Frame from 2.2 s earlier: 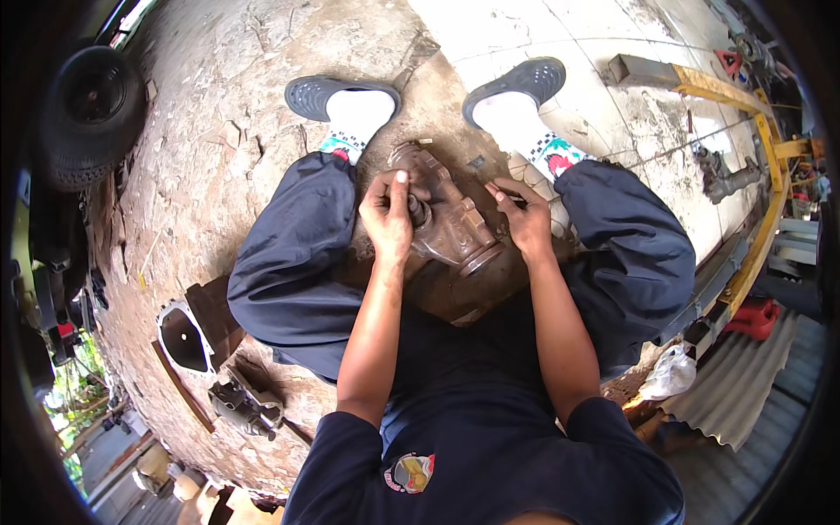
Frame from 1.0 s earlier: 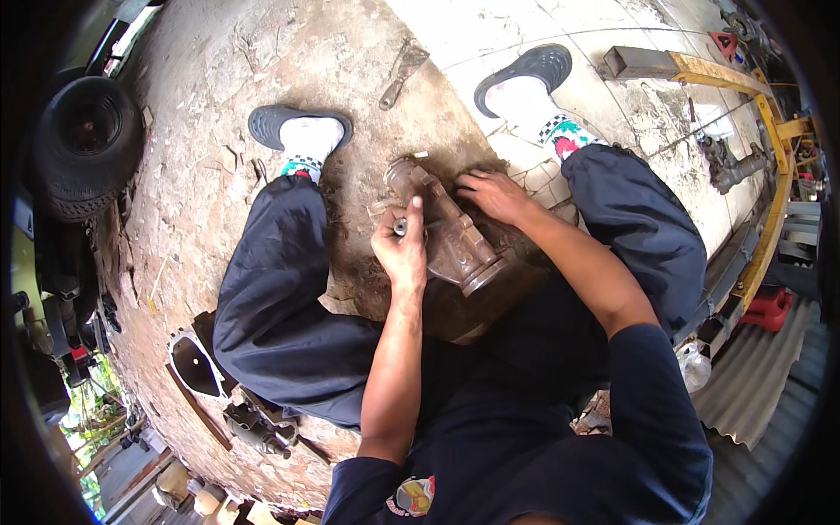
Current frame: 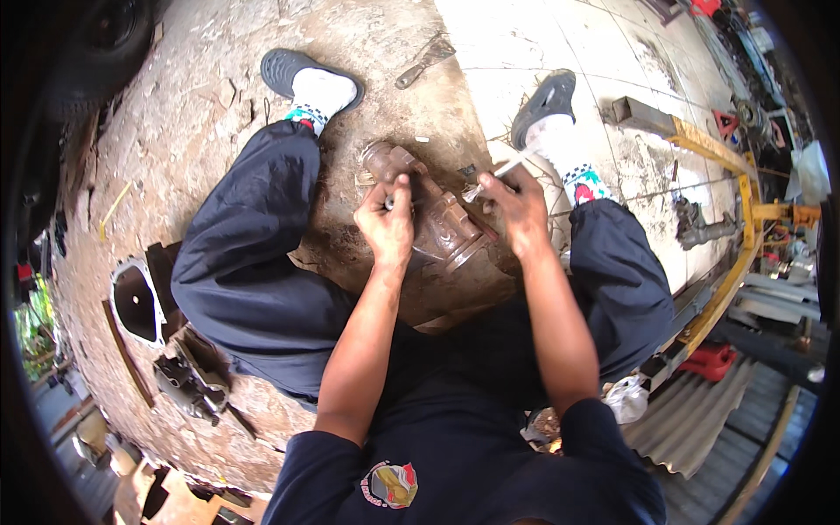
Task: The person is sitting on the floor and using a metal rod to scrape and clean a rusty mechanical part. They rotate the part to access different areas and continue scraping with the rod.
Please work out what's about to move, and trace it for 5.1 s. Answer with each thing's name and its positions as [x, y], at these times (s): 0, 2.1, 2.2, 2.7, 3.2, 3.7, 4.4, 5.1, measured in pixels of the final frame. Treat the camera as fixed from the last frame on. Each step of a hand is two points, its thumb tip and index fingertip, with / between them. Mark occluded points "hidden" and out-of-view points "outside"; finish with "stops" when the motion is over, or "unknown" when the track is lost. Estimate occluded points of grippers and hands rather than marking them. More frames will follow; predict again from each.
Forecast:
rusty metal gear housing: [430, 210] [423, 196] [420, 198] stops
thin metal rod tool: [496, 175] [509, 188] [489, 189] [488, 185] [499, 214] [501, 226] [483, 208] [484, 251]
left hand: [401, 179]/[402, 205] [432, 183]/[423, 199] [433, 181]/[425, 197] [434, 181]/[427, 197] [436, 180]/[426, 197] [427, 179]/[425, 195] [399, 174]/[422, 192] [396, 172]/[419, 191]
right hand: [478, 177]/[488, 172] [470, 192]/[484, 193] [458, 191]/[472, 192] [459, 196]/[470, 192] [461, 210]/[474, 210] [468, 223]/[477, 221] [454, 203]/[463, 203] [456, 232]/[461, 231]

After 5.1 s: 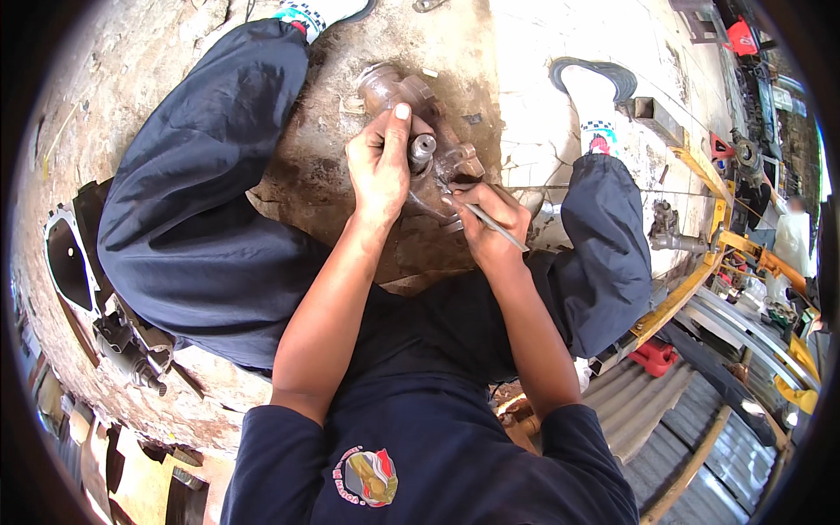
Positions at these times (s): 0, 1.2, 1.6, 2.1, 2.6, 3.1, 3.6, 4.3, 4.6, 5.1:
thin metal rod tool: [486, 218] [490, 240] [485, 265] [472, 277] [486, 270] [509, 235] [504, 258] [481, 269] [483, 270] [495, 251]
left hand: [404, 105]/[426, 135] [409, 108]/[430, 128] [413, 107]/[435, 128] [412, 108]/[433, 129] [415, 108]/[434, 128] [426, 113]/[437, 131] [422, 108]/[436, 129] stops
right hand: [456, 189]/[464, 190] [458, 213]/[465, 214] [461, 239]/[471, 245] [452, 238]/[460, 243] [457, 236]/[467, 240] [480, 208]/[490, 209] [474, 223]/[485, 229] [461, 231]/[470, 237] [458, 234]/[470, 242] [462, 220]/[475, 233]

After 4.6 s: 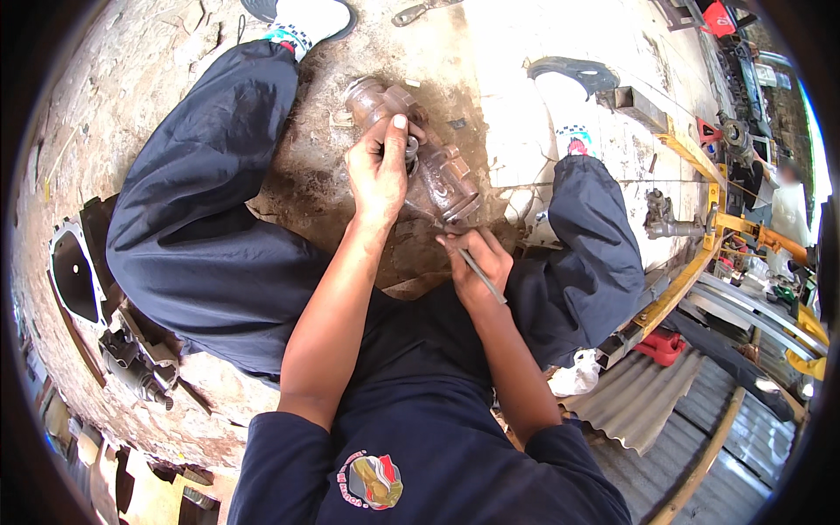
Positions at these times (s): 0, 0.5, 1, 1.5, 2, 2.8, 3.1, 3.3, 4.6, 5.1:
thin metal rod tool: [475, 266] [485, 246] [481, 251] [480, 186] [504, 224] [493, 197] [512, 236] [492, 217] [467, 261] [479, 221]
left hand: [398, 117]/[417, 139] [400, 117]/[417, 139] [399, 117]/[417, 137] [398, 130]/[413, 141] [398, 128]/[411, 140] [396, 128]/[411, 141] [399, 127]/[412, 141] [397, 128]/[412, 142] [397, 129]/[410, 142] [372, 129]/[408, 118]
right hand: [448, 234]/[461, 240] [450, 219]/[464, 230] [451, 222]/[461, 233] [450, 179]/[458, 177] [469, 203]/[474, 203] [462, 188]/[467, 185] [477, 219]/[480, 218] [464, 202]/[473, 205] [449, 229]/[454, 225] [446, 199]/[453, 201]

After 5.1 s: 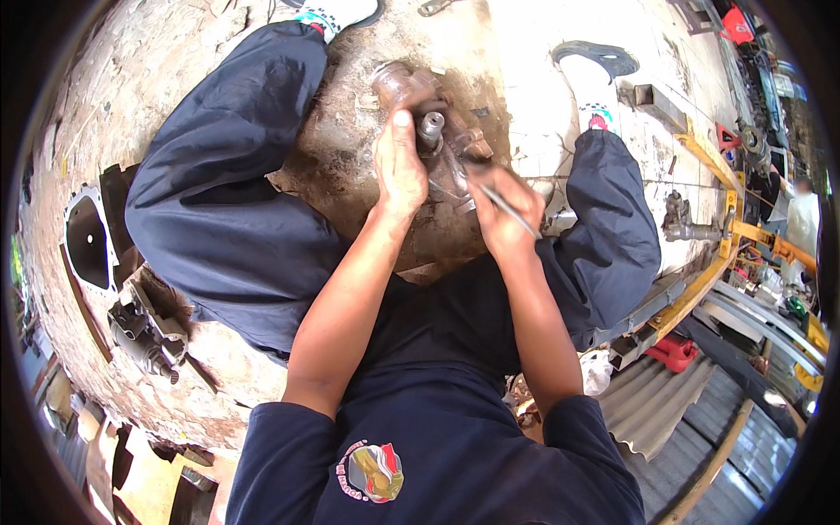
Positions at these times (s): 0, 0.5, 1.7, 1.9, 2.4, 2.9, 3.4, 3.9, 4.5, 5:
rusty metal gear housing: [432, 136] [440, 141] [460, 132] [457, 135] [449, 137] [441, 136] [445, 130] stops
thin metal rod tool: [504, 206] [526, 240] [457, 227] [489, 236] [485, 193] [512, 197] [518, 204] [513, 200] [511, 220] [532, 222]
left hand: [404, 108]/[438, 102] [391, 99]/[429, 91] [458, 70]/[469, 79] [468, 82]/[478, 87] [465, 84]/[476, 88] [419, 81]/[440, 71] [429, 76]/[453, 76] [438, 82]/[461, 83] [437, 87]/[463, 92] [436, 82]/[454, 76]
right hand: [472, 183]/[479, 185] [492, 225]/[495, 222] [440, 199]/[444, 188] [457, 206]/[463, 192] [465, 171]/[465, 167] [487, 169]/[481, 164] [494, 176]/[489, 165] [490, 173]/[493, 165] [491, 192]/[490, 182] [500, 198]/[500, 189]

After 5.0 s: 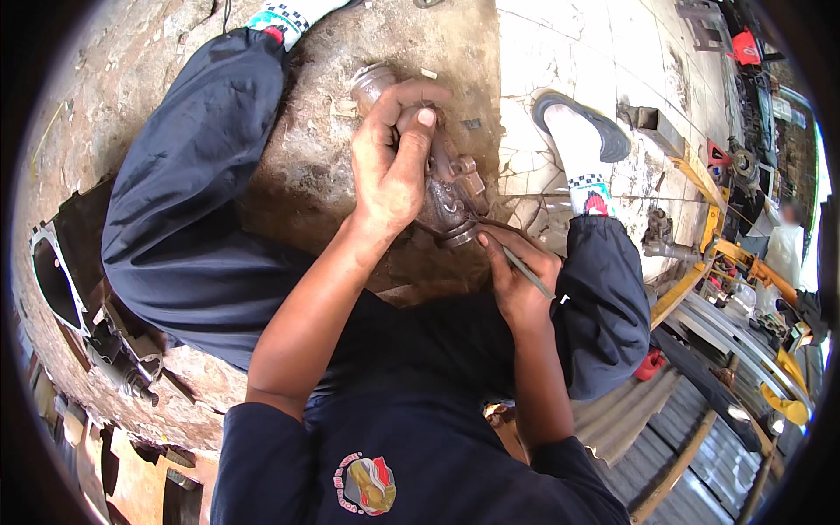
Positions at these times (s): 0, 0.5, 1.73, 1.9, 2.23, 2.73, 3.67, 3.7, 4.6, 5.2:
rusty metal gear housing: [432, 163] [434, 163] [442, 166] [440, 166] [443, 163] [454, 168] [454, 174] [453, 171] [450, 177] [440, 180]
thin metal rod tool: [517, 262] [490, 299] [514, 284] [536, 257] [542, 225] [530, 208] [508, 199] [514, 198] [486, 286] [500, 266]
left hand: [428, 108]/[450, 100] [426, 109]/[453, 108] [423, 110]/[448, 109] [420, 109]/[446, 109] [417, 109]/[443, 109] [402, 108]/[429, 107] [396, 107]/[415, 98] [397, 107]/[417, 98] [408, 105]/[433, 101] [411, 106]/[443, 105]
right hand: [485, 233]/[486, 223] [460, 260]/[461, 249] [485, 247]/[491, 252] [500, 232]/[503, 234] [523, 207]/[521, 213] [510, 195]/[510, 197] [481, 195]/[489, 199] [489, 192]/[494, 197] [453, 258]/[469, 264] [475, 233]/[492, 241]

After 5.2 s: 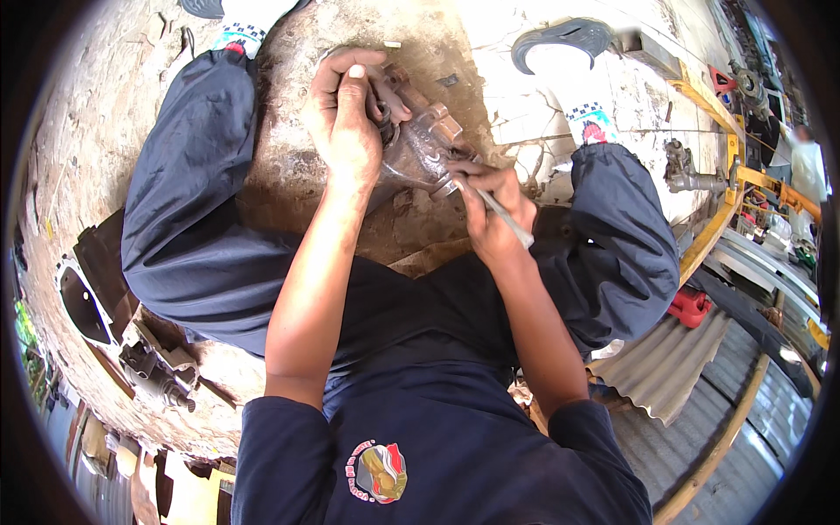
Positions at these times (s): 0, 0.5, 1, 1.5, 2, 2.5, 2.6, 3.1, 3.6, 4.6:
rusty metal gear housing: [402, 129] [396, 129] [397, 128] [397, 128] [395, 128] [395, 125] [395, 127] [393, 129] [385, 125] [396, 130]
thin metal rod tool: [496, 209] [488, 238] [518, 189] [510, 213] [516, 199] [489, 223] [506, 206] [501, 214] [459, 188] [477, 231]
right hand: [463, 180]/[482, 184] [446, 207]/[468, 210] [473, 173]/[494, 182] [465, 187]/[487, 190] [471, 182]/[493, 191] [455, 194]/[475, 202] [460, 187]/[479, 197] [453, 187]/[471, 192] [434, 165]/[448, 169] [448, 207]/[458, 195]

